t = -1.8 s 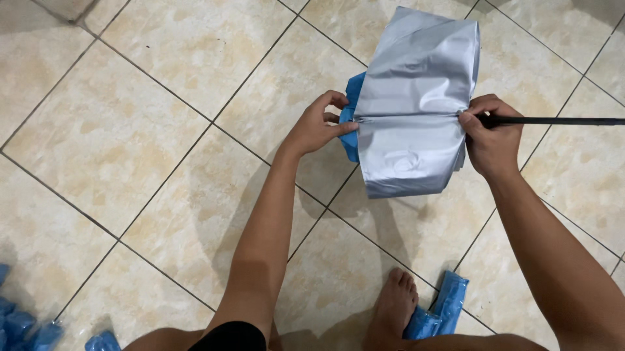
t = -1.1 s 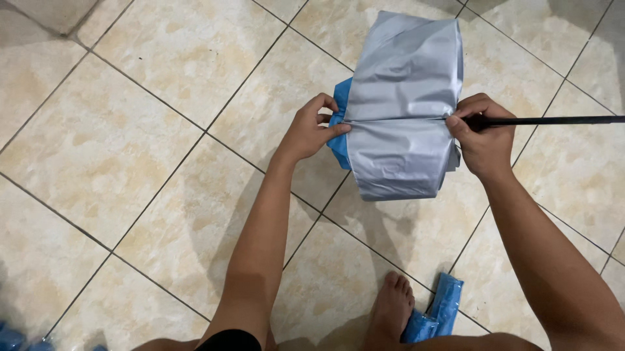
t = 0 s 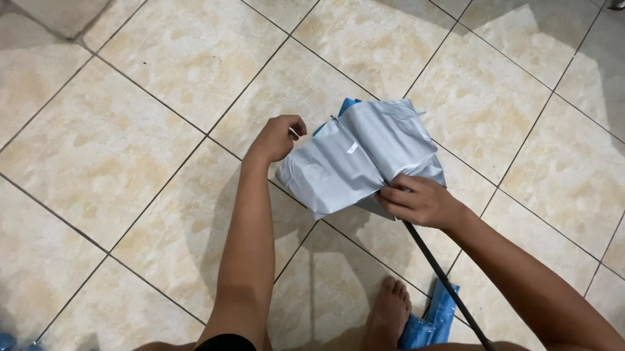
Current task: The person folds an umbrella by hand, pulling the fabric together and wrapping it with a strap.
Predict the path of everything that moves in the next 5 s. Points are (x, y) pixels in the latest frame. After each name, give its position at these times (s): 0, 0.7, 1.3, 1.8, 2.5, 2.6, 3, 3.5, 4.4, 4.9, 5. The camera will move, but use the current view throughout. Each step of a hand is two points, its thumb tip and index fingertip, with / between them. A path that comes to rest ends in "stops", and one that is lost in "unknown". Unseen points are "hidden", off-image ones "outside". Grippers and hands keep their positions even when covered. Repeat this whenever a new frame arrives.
silver and blue folding umbrella: (362, 156) (349, 197) (348, 195) (350, 190) (354, 184) (354, 183) (360, 177) (363, 175) (367, 173) (359, 173) (357, 182)
left hand: (291, 139)/(305, 136) (328, 135)/(346, 144) (337, 146)/(350, 152) (339, 152)/(349, 152) (343, 159)/(348, 158) (344, 161)/(349, 159) (348, 169)/(352, 166) (352, 185)/(366, 159) (354, 186)/(372, 159) (346, 145)/(350, 134) (352, 151)/(360, 145)
right hand: (378, 199)/(382, 202) (358, 246)/(370, 245) (356, 243)/(369, 242) (358, 234)/(367, 235) (358, 224)/(369, 225) (359, 222)/(368, 224) (364, 211)/(374, 216) (366, 205)/(376, 212) (369, 204)/(377, 207) (368, 205)/(385, 207) (366, 213)/(381, 214)

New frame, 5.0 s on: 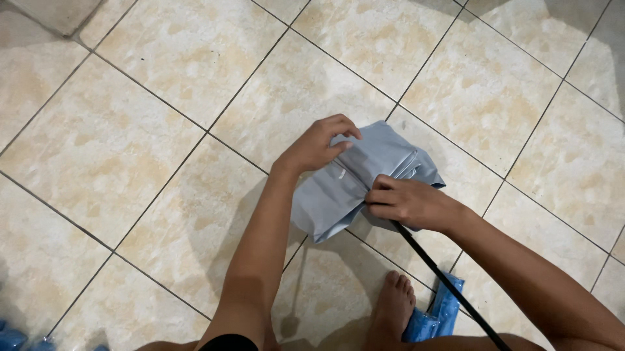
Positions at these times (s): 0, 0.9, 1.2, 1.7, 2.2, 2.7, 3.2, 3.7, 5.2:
silver and blue folding umbrella: (359, 177) (373, 188) (379, 169) (384, 164) (379, 166) (383, 176) (394, 166) (377, 132) (334, 109)
left hand: (353, 145)/(362, 139) (355, 165)/(353, 159) (341, 197)/(347, 178) (372, 162)/(378, 153) (365, 171)/(381, 154) (373, 181)/(393, 159) (394, 177)/(395, 159) (361, 116)/(365, 118) (302, 106)/(300, 105)
right hand: (368, 210)/(384, 210) (375, 214)/(390, 218) (393, 198)/(405, 200) (396, 197)/(401, 195) (390, 194)/(397, 197) (393, 192)/(385, 187) (383, 167)/(385, 162) (349, 123)/(347, 82) (363, 121)/(361, 116)

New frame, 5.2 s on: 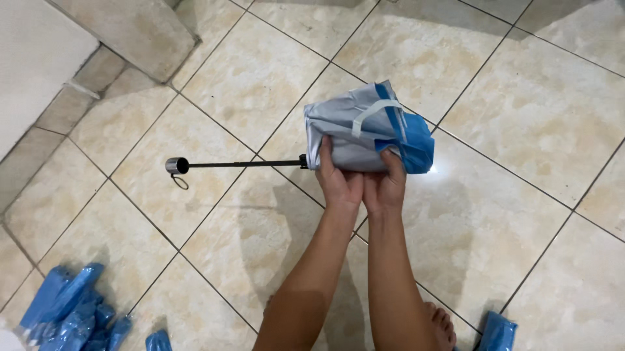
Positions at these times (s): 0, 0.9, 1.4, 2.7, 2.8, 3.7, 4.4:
silver and blue folding umbrella: (359, 137) (373, 120) (355, 132) (320, 129) (322, 131) (328, 135) (327, 137)
left hand: (328, 135)/(330, 133) (330, 118)/(331, 115) (314, 133)/(315, 129) (299, 136)/(291, 145) (299, 138)/(292, 148) (301, 134)/(294, 140) (279, 143)/(286, 151)
right hand: (387, 147)/(386, 142) (416, 119)/(412, 110) (392, 127)/(388, 121) (367, 128)/(351, 117) (375, 131)/(352, 116) (364, 135)/(362, 125) (367, 132)/(361, 120)

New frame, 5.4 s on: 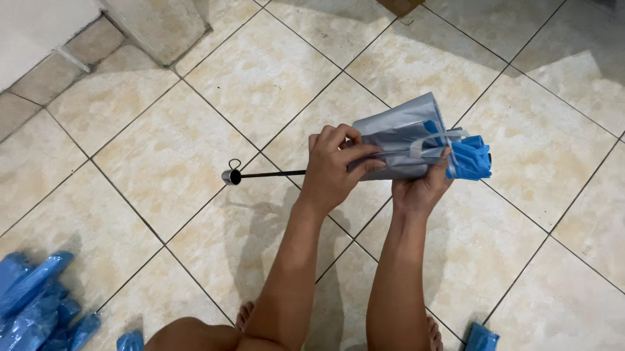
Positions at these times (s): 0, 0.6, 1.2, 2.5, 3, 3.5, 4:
silver and blue folding umbrella: (405, 146) (396, 151) (390, 156) (407, 146) (411, 146) (394, 161) (389, 166)
left hand: (384, 162)/(377, 151) (389, 157)/(373, 138) (390, 165)/(373, 128) (392, 171)/(371, 151) (392, 167)/(390, 150) (395, 171)/(393, 173) (375, 165)/(387, 172)
right hand: (449, 148)/(443, 133) (442, 149)/(423, 139) (422, 153)/(414, 142) (390, 163)/(408, 143) (391, 172)/(411, 153) (373, 185)/(399, 172) (371, 199)/(397, 172)

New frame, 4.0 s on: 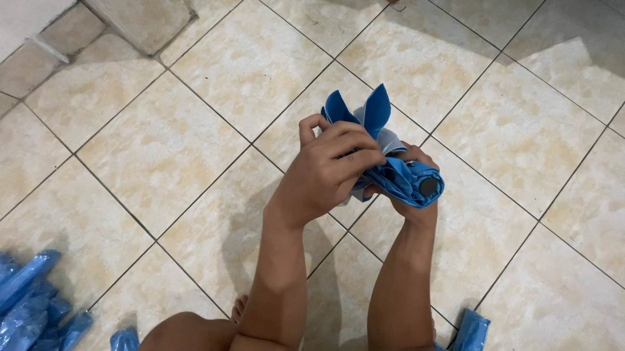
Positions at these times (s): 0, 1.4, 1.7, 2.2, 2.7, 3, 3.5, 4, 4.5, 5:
silver and blue folding umbrella: (383, 156) (389, 149) (387, 148) (387, 147) (388, 146) (423, 134) (421, 138) (373, 141) (358, 145) (356, 147)
left hand: (369, 154)/(381, 162) (397, 162)/(398, 154) (397, 161)/(394, 151) (409, 187)/(408, 176) (412, 196)/(410, 169) (403, 188)/(375, 190) (389, 148)/(377, 133) (328, 133)/(334, 146) (337, 137)/(325, 147) (322, 133)/(318, 148)
right hand: (364, 190)/(390, 162) (381, 167)/(398, 155) (369, 170)/(380, 161) (392, 162)/(408, 151) (401, 155)/(421, 142) (441, 148)/(453, 136) (470, 141)/(449, 123) (399, 144)/(396, 133) (389, 142)/(382, 133) (388, 145)/(384, 138)

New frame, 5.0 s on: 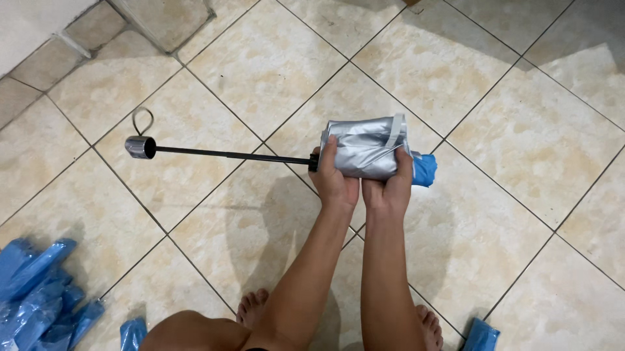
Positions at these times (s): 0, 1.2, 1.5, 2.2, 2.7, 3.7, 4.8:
silver and blue folding umbrella: (367, 150) (368, 149) (357, 145) (348, 157) (346, 170) (319, 144) (342, 145)
left hand: (333, 135)/(329, 150) (329, 132)/(329, 148) (318, 131)/(316, 148) (321, 130)/(312, 144) (331, 136)/(318, 148) (270, 129)/(274, 144) (293, 127)/(290, 139)
right hand: (400, 148)/(396, 142) (404, 149)/(400, 140) (395, 145)/(400, 140) (387, 153)/(380, 143) (405, 158)/(385, 147) (327, 169)/(325, 168) (343, 163)/(343, 159)

